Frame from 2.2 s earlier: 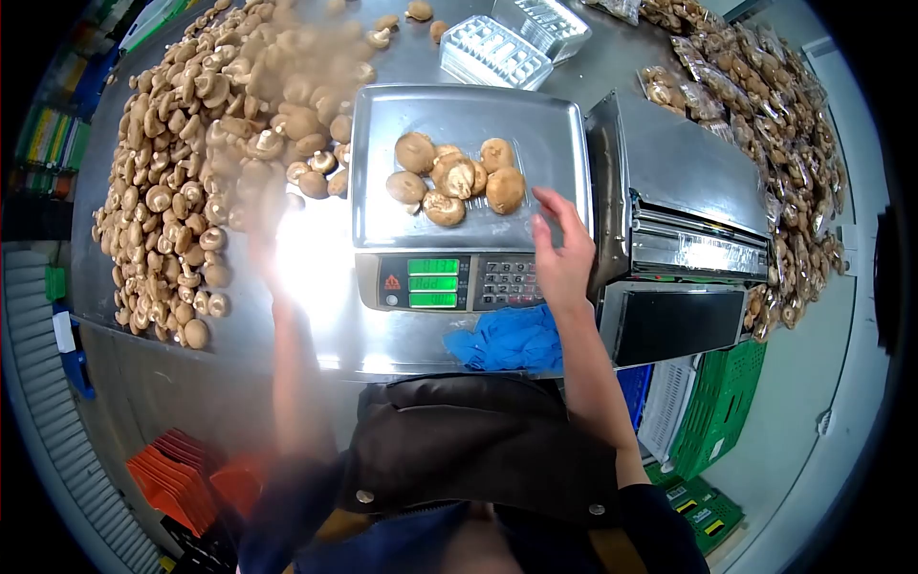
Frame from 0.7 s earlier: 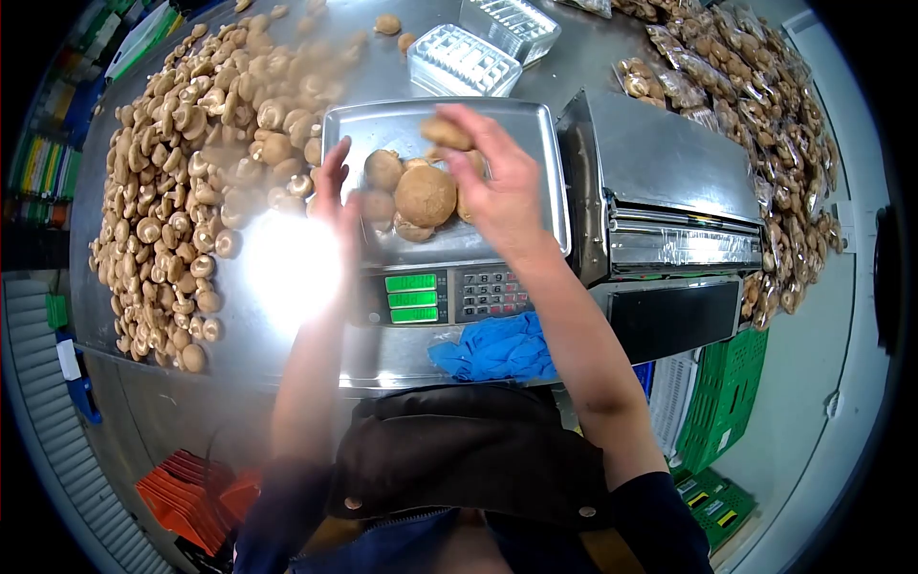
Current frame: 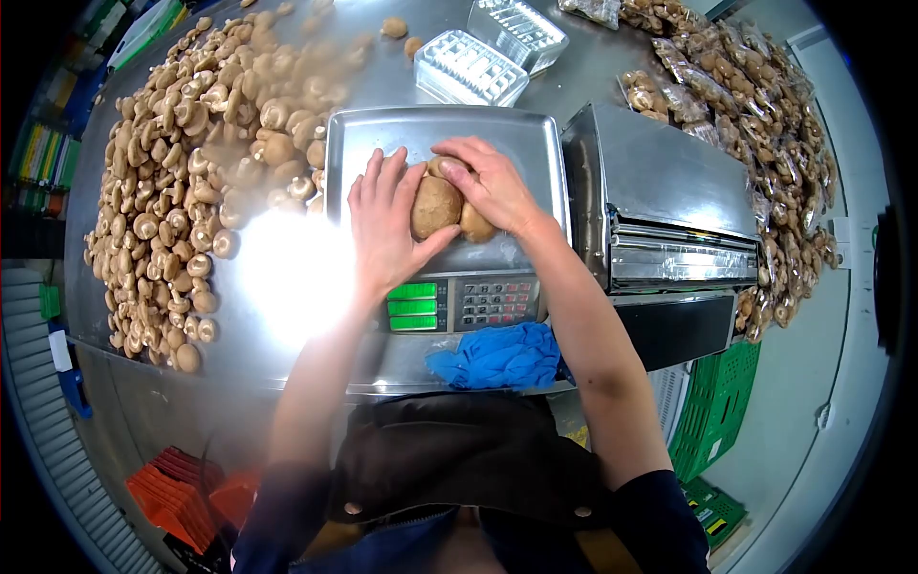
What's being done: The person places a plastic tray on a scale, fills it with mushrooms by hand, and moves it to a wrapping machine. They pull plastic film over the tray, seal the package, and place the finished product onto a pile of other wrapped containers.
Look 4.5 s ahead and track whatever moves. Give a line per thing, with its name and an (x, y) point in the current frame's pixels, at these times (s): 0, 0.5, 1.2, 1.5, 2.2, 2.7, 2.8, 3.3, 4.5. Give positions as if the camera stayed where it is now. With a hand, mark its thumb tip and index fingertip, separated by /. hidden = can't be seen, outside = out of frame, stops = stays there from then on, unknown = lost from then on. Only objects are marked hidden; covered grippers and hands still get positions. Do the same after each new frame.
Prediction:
clear plastic tray of mushrooms: (433, 202) (437, 212) (439, 213) (515, 238) (719, 196) (720, 196) (720, 196) (720, 196) (653, 392)
large brown mushroom: (435, 207) (438, 216) (437, 218) (535, 249) (730, 200) (736, 203) (736, 203) (736, 203) (643, 399)
clear plastic wrapping film: (686, 265) (686, 265) (686, 265) (686, 265) (686, 265) (686, 265) (695, 258) (704, 164) (648, 381)
left hand: (453, 229)/(422, 165) (447, 232)/(416, 165) (370, 240)/(379, 168) (453, 278)/(447, 176) (699, 208)/(698, 162) (688, 263)/(699, 254) (682, 268)/(688, 261) (702, 161)/(690, 131) (571, 385)/(571, 407)
right hand: (447, 168)/(443, 151) (457, 170)/(451, 161) (481, 241)/(510, 169) (579, 267)/(600, 177) (743, 218)/(746, 177) (754, 268)/(753, 260) (757, 274)/(755, 268) (759, 174)/(753, 161) (692, 361)/(693, 380)

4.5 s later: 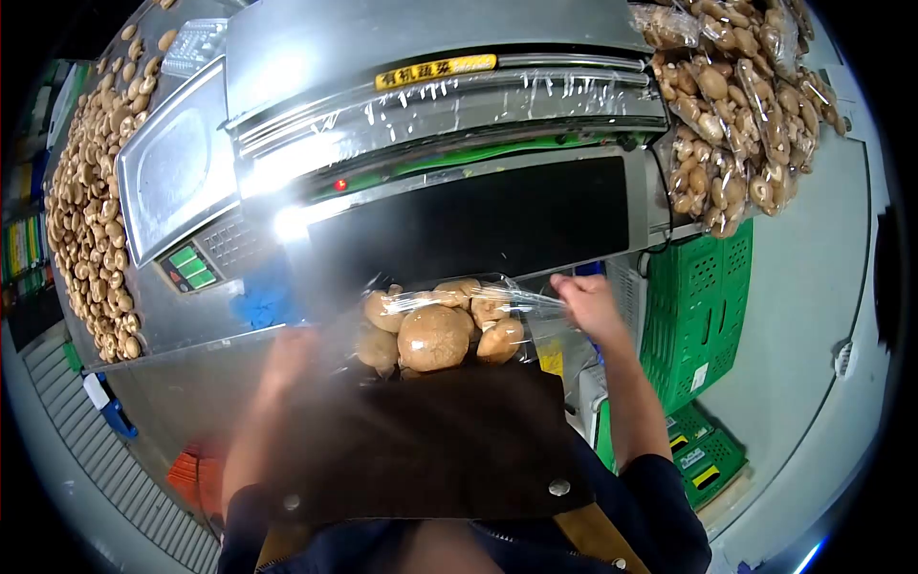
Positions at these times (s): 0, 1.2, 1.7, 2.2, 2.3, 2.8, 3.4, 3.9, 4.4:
clear plastic tray of mushrooms: (438, 330) (462, 273) outside hidden hidden hidden hidden hidden hidden
clear plastic tray of mushrooms: hidden hidden hidden hidden hidden (183, 62) (189, 57) (169, 80) (168, 80)
large brown mushroom: (433, 339) (454, 289) hidden hidden hidden hidden hidden hidden hidden
clear plastic wrapping film: (445, 310) (463, 267) outside hidden hidden hidden hidden hidden hidden
left hand: (319, 321)/(322, 347) (416, 317)/(446, 315) (340, 310)/(358, 306) (216, 319)/(229, 317) (187, 326)/(198, 324) (136, 363)/(134, 358) (103, 312)/(103, 326) (100, 292)/(87, 296) (93, 310)/(92, 317)
right hand: (551, 274)/(560, 305) (577, 207)/(548, 246) (762, 47)/(739, 36) (230, 132)/(291, 185) (158, 221)/(183, 243) (200, 58)/(197, 20) (197, 71)/(204, 25) (177, 88)/(175, 46) (178, 84)/(171, 46)

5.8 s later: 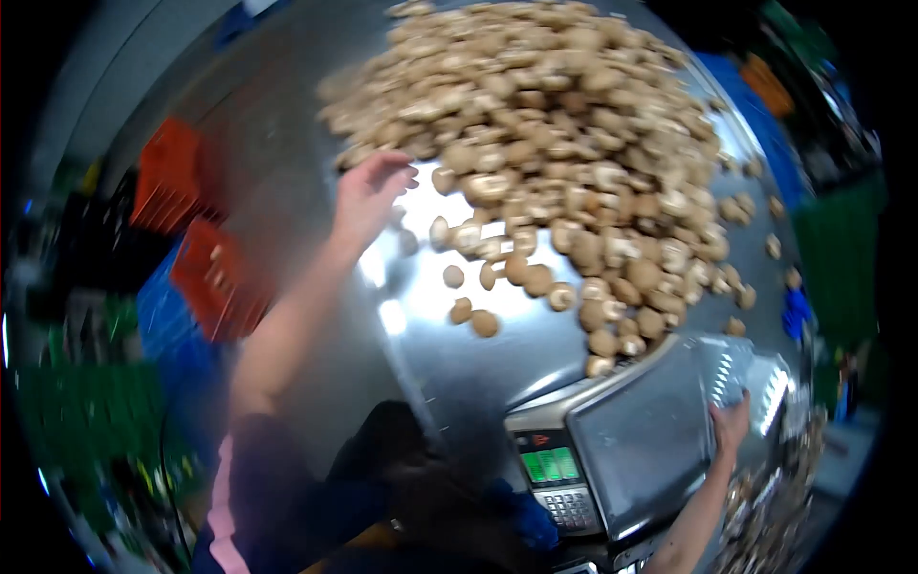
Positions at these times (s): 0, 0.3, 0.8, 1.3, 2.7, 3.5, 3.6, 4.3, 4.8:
clear plastic tray of mushrooms: (717, 373) (725, 372) (725, 373) (725, 369) (728, 380) (462, 391) (461, 369) (508, 248) (571, 357)
left hand: (409, 176)/(410, 163) (615, 95)/(611, 81) (614, 66)/(608, 63) (252, 273)/(246, 271) (320, 294)/(320, 285) (409, 377)/(413, 372) (415, 360)/(422, 351) (467, 230)/(471, 218) (513, 359)/(528, 327)
right hand: (711, 407)/(747, 388) (714, 409)/(751, 394) (714, 411)/(750, 394) (712, 408)/(746, 391) (718, 417)/(751, 398) (490, 419)/(506, 394) (495, 401)/(504, 377) (546, 278)/(548, 265) (611, 411)/(624, 391)

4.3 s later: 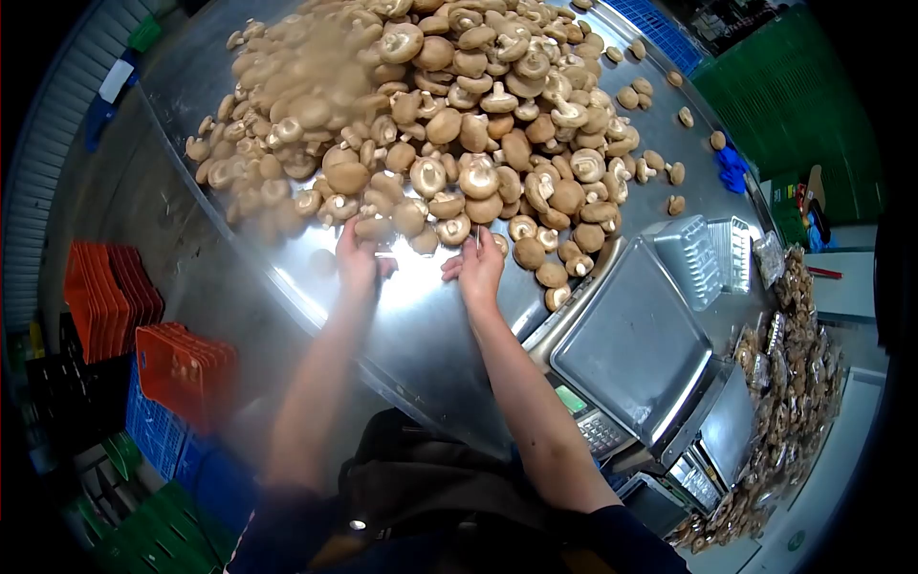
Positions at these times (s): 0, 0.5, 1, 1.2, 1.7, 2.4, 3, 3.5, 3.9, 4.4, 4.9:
clear plastic tray of mushrooms: (420, 227) (525, 308) (623, 359) (627, 362) (627, 362) (627, 362) (627, 362) (644, 372) (670, 403) (652, 386) (654, 393)
left hand: (373, 227)/(373, 214) (470, 337)/(470, 299) (580, 368)/(582, 345) (517, 266)/(506, 239) (498, 247)/(485, 232) (463, 232)/(451, 199) (484, 247)/(476, 213) (648, 398)/(672, 376) (660, 394)/(687, 361) (649, 384)/(666, 350) (641, 389)/(666, 346)
right hand: (469, 239)/(466, 225) (588, 340)/(591, 316) (645, 401)/(656, 387) (656, 407)/(668, 394) (662, 405)/(666, 395) (490, 284)/(513, 263) (546, 374)/(565, 334) (667, 391)/(684, 373) (679, 401)/(692, 381) (649, 382)/(679, 363) (654, 400)/(693, 371)

